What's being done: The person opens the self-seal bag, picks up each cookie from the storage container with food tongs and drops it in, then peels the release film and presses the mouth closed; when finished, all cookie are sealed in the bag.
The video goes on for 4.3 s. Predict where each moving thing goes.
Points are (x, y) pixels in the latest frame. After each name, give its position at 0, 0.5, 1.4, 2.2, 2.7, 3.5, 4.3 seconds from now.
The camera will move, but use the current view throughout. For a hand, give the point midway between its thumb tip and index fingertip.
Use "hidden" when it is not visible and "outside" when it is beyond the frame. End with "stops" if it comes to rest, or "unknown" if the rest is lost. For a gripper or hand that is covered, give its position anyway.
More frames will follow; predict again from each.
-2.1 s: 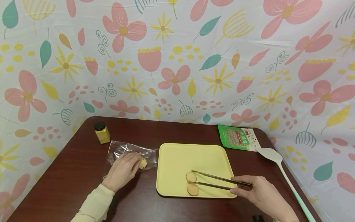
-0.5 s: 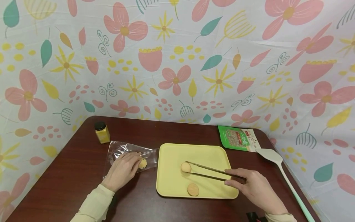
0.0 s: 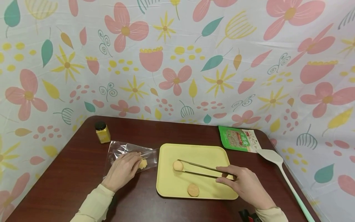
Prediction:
metal food tongs: (207, 172) (199, 168) (182, 162) (169, 161) (163, 160) (159, 159) (158, 158)
round golden cookie: (178, 166) (170, 162) (156, 159) (144, 160) (141, 160) hidden hidden
right hand: (222, 175) (212, 171) (195, 165) (184, 163) (179, 162) (175, 161) (174, 160)

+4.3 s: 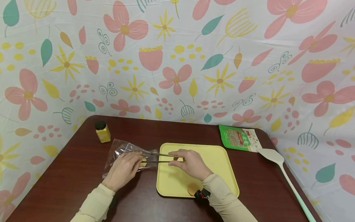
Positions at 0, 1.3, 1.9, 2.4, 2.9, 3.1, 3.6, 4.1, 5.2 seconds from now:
metal food tongs: (158, 158) (174, 160) (201, 164) (218, 176) (224, 188) (225, 191) (224, 192) (224, 192) (221, 182)
round golden cookie: (192, 189) (192, 189) (192, 189) (192, 189) (192, 189) (192, 189) (192, 189) (194, 189) (190, 178)
right hand: (174, 159) (190, 162) (216, 168) (236, 179) (242, 189) (242, 190) (241, 191) (242, 192) (238, 184)

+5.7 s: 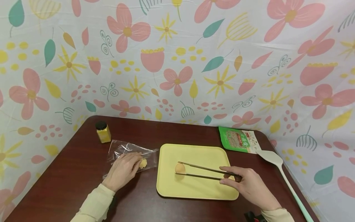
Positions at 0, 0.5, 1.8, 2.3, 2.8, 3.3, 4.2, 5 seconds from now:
metal food tongs: (209, 173) (195, 167) (183, 159) (178, 158) (178, 158) (176, 157) (163, 158) (167, 159)
round golden cookie: (180, 169) (168, 163) (156, 156) (154, 157) (154, 156) (152, 156) hidden hidden
right hand: (226, 176) (211, 170) (196, 162) (192, 161) (192, 160) (190, 159) (178, 158) (184, 160)

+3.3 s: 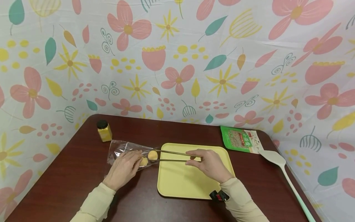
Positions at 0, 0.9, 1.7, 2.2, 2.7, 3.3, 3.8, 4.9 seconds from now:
metal food tongs: (177, 157) (164, 157) (168, 159) (191, 159) (236, 160) (253, 169) (254, 175) (254, 186)
right hand: (191, 159) (179, 158) (185, 160) (207, 161) (248, 167) (268, 180) (268, 186) (256, 177)

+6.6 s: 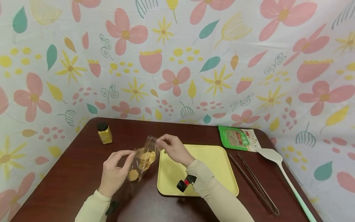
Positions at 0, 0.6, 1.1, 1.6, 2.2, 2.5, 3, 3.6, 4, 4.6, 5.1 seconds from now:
clear self-seal bag with cookies: (141, 162) (139, 158) (140, 159) (141, 160) (136, 155) stops
left hand: (140, 155) (130, 152) (140, 150) (142, 148) (134, 146) (136, 148) (133, 149) (124, 147) (124, 148) (128, 149) (127, 150)
right hand: (162, 143) (151, 136) (147, 138) (146, 137) (150, 152) (147, 153) (150, 152) (160, 142) stops

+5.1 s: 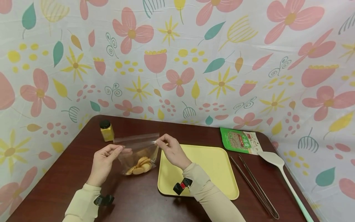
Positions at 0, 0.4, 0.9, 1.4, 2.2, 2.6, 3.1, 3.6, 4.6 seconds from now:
clear self-seal bag with cookies: (138, 154) (138, 155) (138, 154) (136, 157) (137, 162) stops
left hand: (129, 148) (129, 147) (132, 145) (134, 145) (140, 149) stops
right hand: (163, 142) (164, 143) (164, 141) (152, 140) (135, 146) stops

